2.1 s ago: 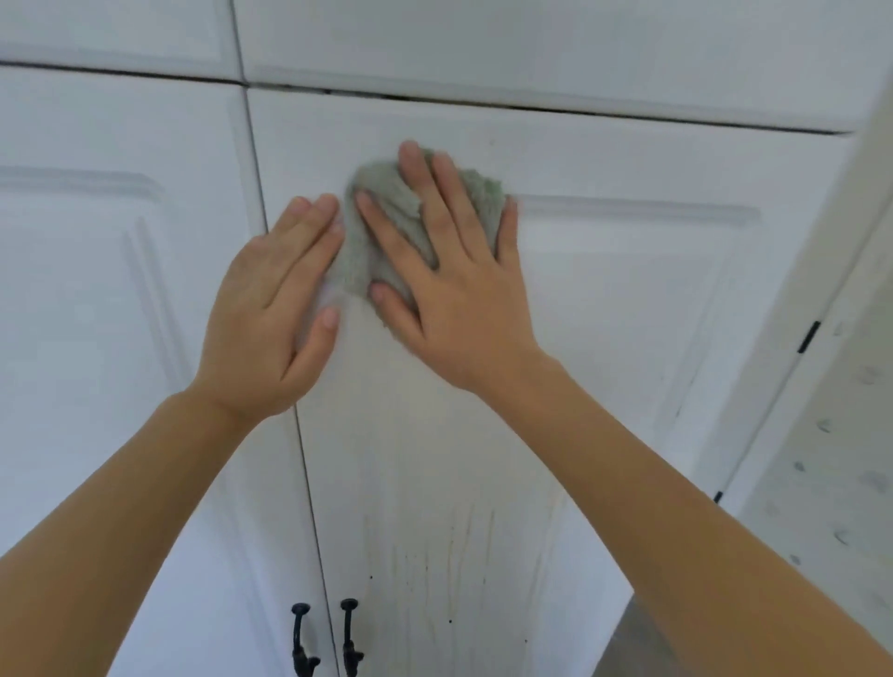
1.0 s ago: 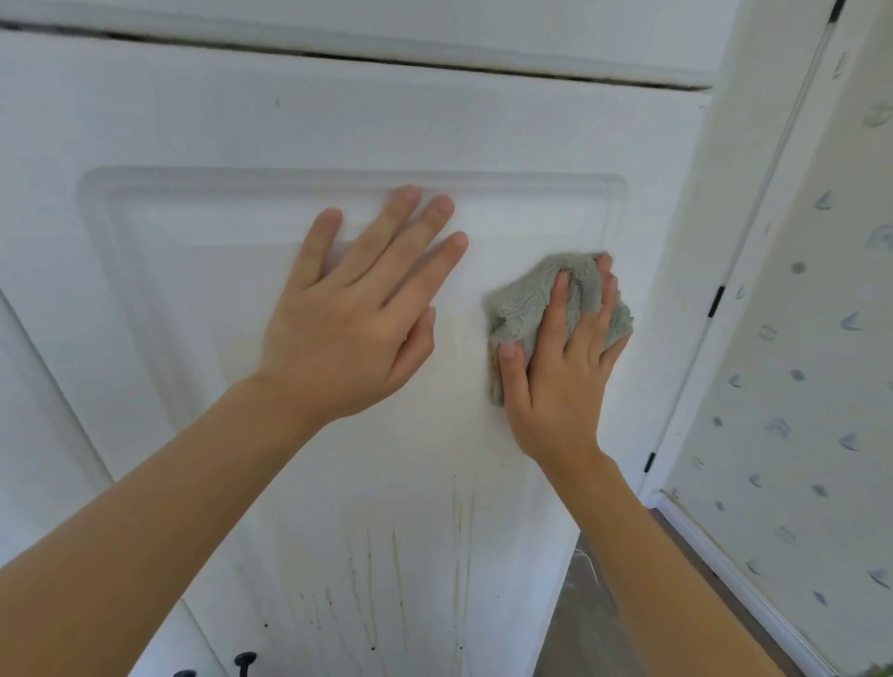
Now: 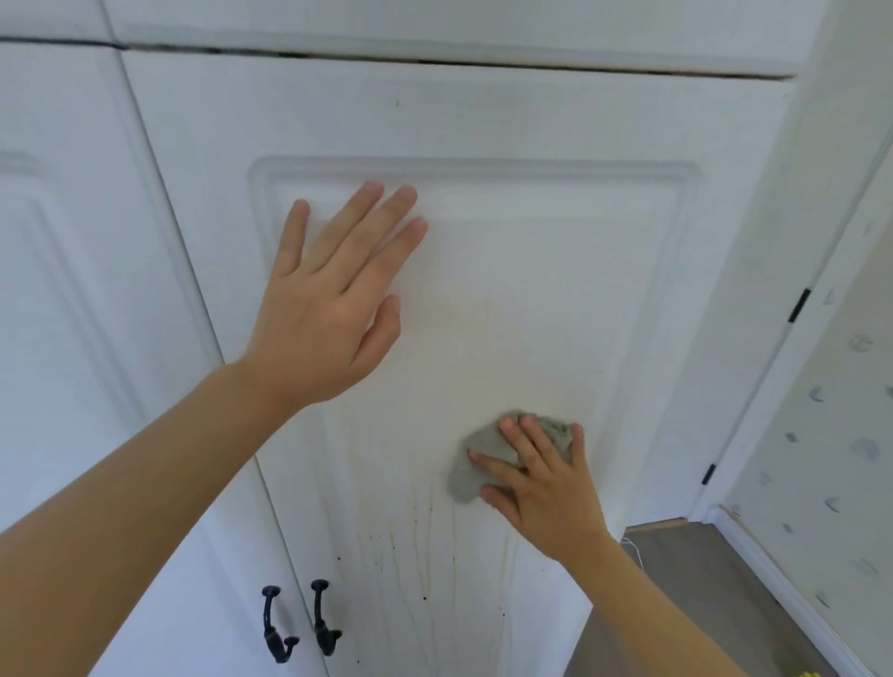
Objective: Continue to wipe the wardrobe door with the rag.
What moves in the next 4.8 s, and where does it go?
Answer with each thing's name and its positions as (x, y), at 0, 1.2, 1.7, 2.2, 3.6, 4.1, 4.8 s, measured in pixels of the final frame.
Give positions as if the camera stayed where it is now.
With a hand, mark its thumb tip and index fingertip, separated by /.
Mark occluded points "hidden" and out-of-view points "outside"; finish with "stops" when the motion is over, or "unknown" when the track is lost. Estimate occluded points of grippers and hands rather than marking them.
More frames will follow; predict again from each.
grey-green cleaning rag: (513, 454) (434, 474) (368, 366) (328, 328) (340, 466) (369, 556) (412, 514)
left hand: (385, 275)/(410, 208) (288, 311)/(281, 238) (265, 314)/(267, 244) (217, 351)/(189, 282) (258, 426)/(224, 365) (277, 436)/(220, 380) (301, 447)/(268, 382)
right hand: (481, 476)/(470, 435) (411, 502)/(396, 463) (331, 401)/(319, 338) (290, 372)/(285, 300) (330, 497)/(296, 458) (402, 569)/(331, 565) (423, 532)/(379, 513)

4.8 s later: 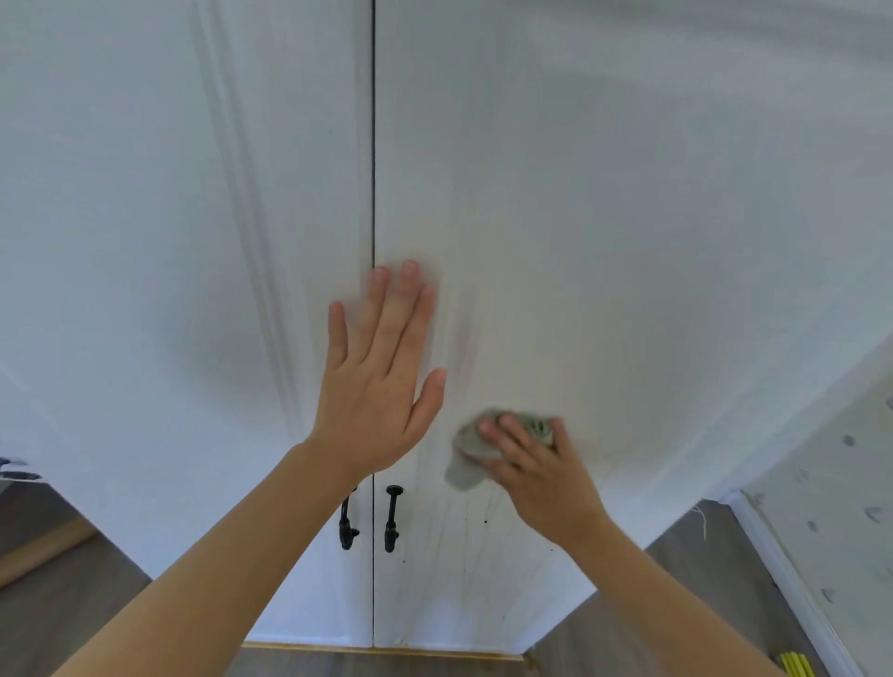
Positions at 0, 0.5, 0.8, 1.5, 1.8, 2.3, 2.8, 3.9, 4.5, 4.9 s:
grey-green cleaning rag: (500, 444) (681, 221) (546, 442) (658, 404) (605, 482) (747, 322) (835, 232) (561, 232) (509, 300) (744, 283)
left hand: (436, 354)/(421, 275) (533, 290)/(530, 202) (526, 291)/(533, 207) (616, 319)/(638, 239) (600, 317)/(635, 243) (601, 315)/(639, 244) (603, 319)/(641, 244) (402, 263)/(403, 171) (426, 255)/(415, 166) (651, 243)/(685, 143)
right hand: (505, 463)/(470, 436) (623, 249)/(664, 166) (531, 457)/(517, 426) (610, 411)/(639, 365) (586, 494)/(572, 461) (707, 332)/(774, 284) (793, 234)/outside (513, 257)/(516, 177) (470, 319)/(459, 259) (700, 300)/(730, 233)

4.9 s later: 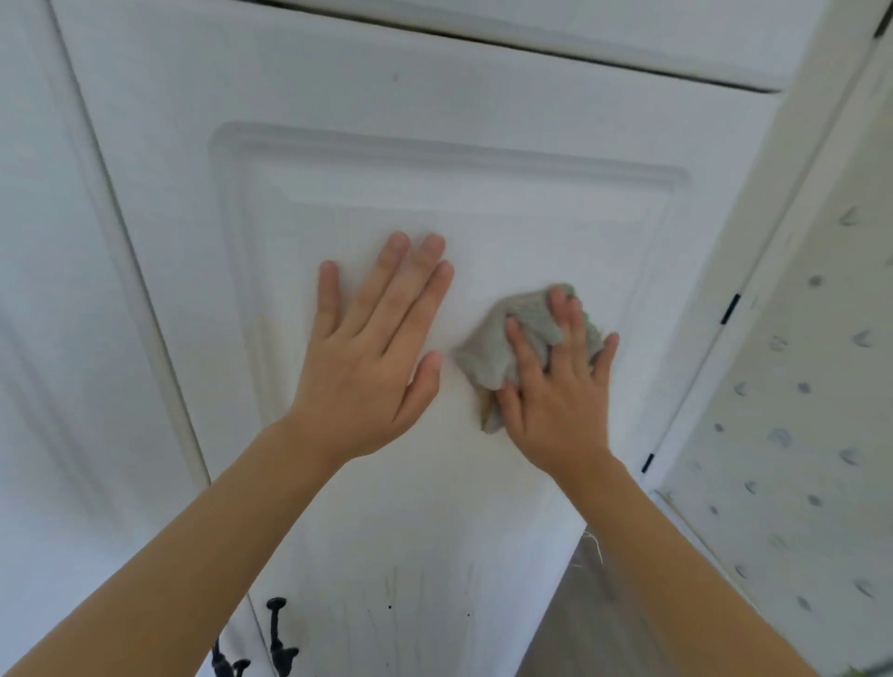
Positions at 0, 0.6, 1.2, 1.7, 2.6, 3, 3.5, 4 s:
grey-green cleaning rag: (530, 343) (530, 59) (656, 63) (301, 135) (324, 341) (332, 534) (341, 636) (337, 629)
left hand: (432, 329)/(434, 247) (298, 132)/(272, 6) (173, 63)/outside (156, 269)/(126, 163) (226, 447)/(214, 375) (272, 569)/(264, 516) (295, 671)/(288, 613) (299, 653)/(282, 606)
right hand: (502, 362)/(510, 304) (480, 73)/outside (618, 70)/outside (246, 179)/(251, 66) (288, 369)/(275, 299) (309, 551)/(302, 514) (328, 650)/(315, 628) (321, 646)/(309, 621)

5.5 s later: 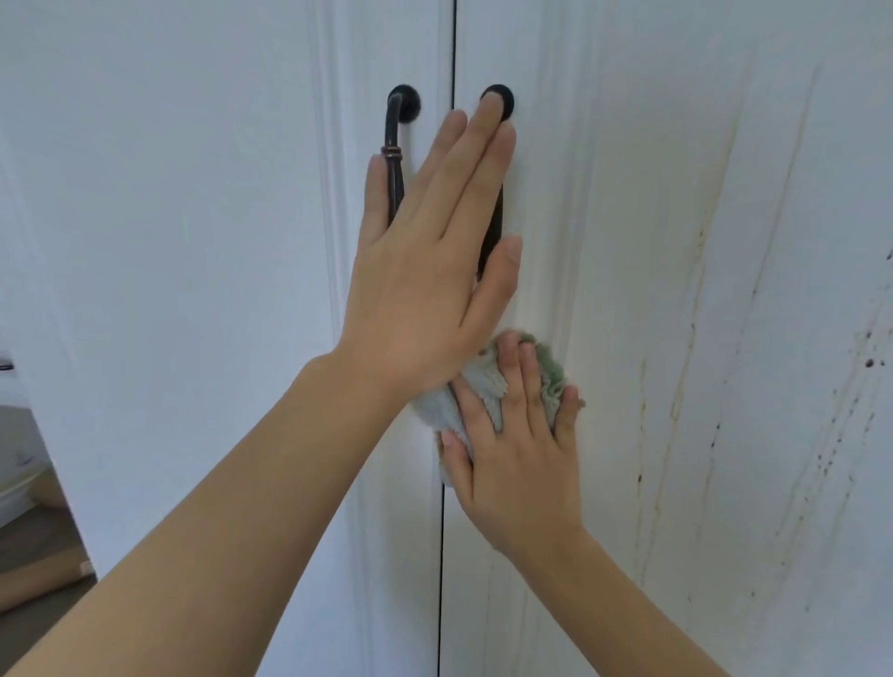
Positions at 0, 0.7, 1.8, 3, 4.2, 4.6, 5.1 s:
grey-green cleaning rag: (497, 395) (536, 368) outside outside (601, 635) (642, 550) (645, 607)
left hand: (501, 223)/(488, 131) (441, 395)/(432, 314) outside outside (510, 544)/(515, 555) (630, 497)/(621, 514) (567, 460)/(541, 468)
right hand: (454, 421)/(465, 352) (490, 395)/(492, 324) outside outside (614, 595)/(575, 584) (650, 481)/(577, 486) (721, 549)/(730, 586)

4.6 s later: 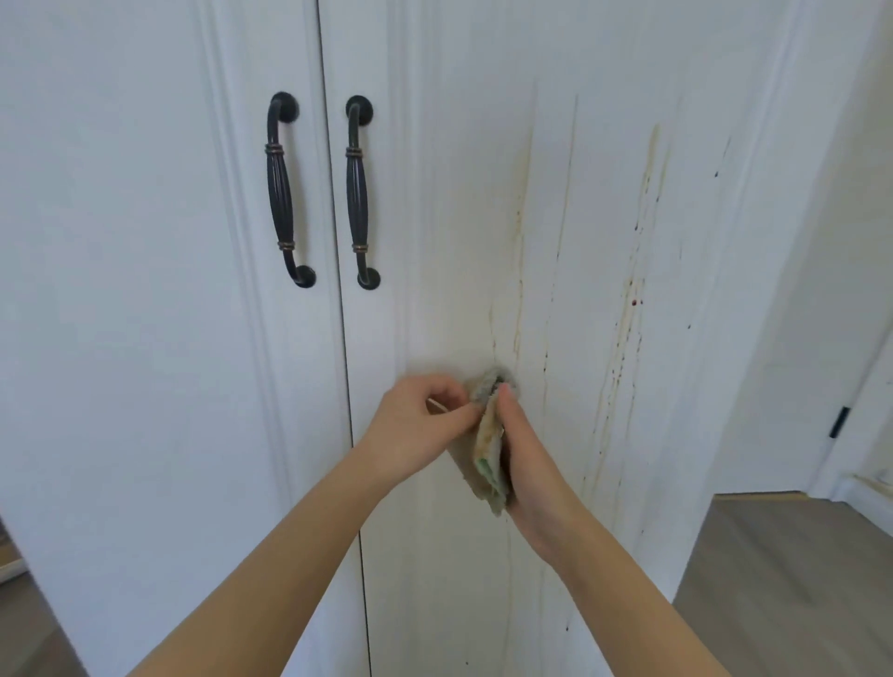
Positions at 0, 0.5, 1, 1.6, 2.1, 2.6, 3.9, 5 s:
grey-green cleaning rag: (486, 440) (478, 470) (441, 520) (483, 491) (535, 226) (523, 93) (602, 315) (502, 314)
left hand: (479, 405)/(473, 418) (425, 378)/(407, 385) (451, 417)/(432, 425) (484, 457)/(458, 445) (523, 146)/(519, 128) (479, 18)/outside (499, 111)/(487, 33) (472, 133)/(478, 71)
right hand: (489, 391)/(442, 402) (532, 430)/(535, 452) (463, 477)/(433, 473) (525, 425)/(540, 393) (596, 143)/(596, 139) (442, 107)/(435, 56) (543, 346)/(538, 281) (442, 355)/(436, 287)

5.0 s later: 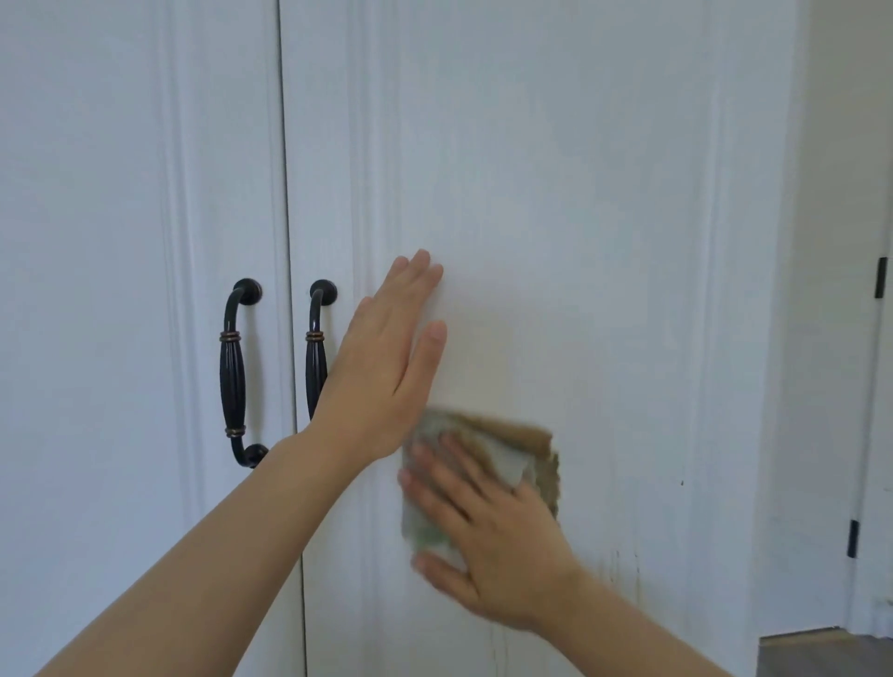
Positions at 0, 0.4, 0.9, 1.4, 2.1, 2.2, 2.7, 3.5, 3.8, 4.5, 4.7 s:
grey-green cleaning rag: (479, 484) (541, 265) (468, 318) (597, 302) (698, 489) (695, 543) (704, 412) (663, 464) (621, 541) (575, 526) outside
left hand: (433, 318)/(437, 259) (438, 317)/(439, 260) (432, 305)/(418, 236) (479, 317)/(474, 251) (604, 359)/(609, 301) (604, 357)/(608, 301) (611, 362)/(612, 296) (536, 458)/(533, 394) (542, 474)/(535, 411) (446, 586)/(440, 512) (436, 610)/(427, 536)
right hand: (413, 540)/(404, 456) (454, 284)/(483, 215) (395, 362)/(398, 283) (527, 344)/(541, 266) (621, 504)/(664, 435) (619, 561)/(660, 486) (629, 428)/(683, 364) (589, 482)/(645, 412) (562, 567)/(601, 490) (507, 546)/(548, 463) outside/(468, 667)

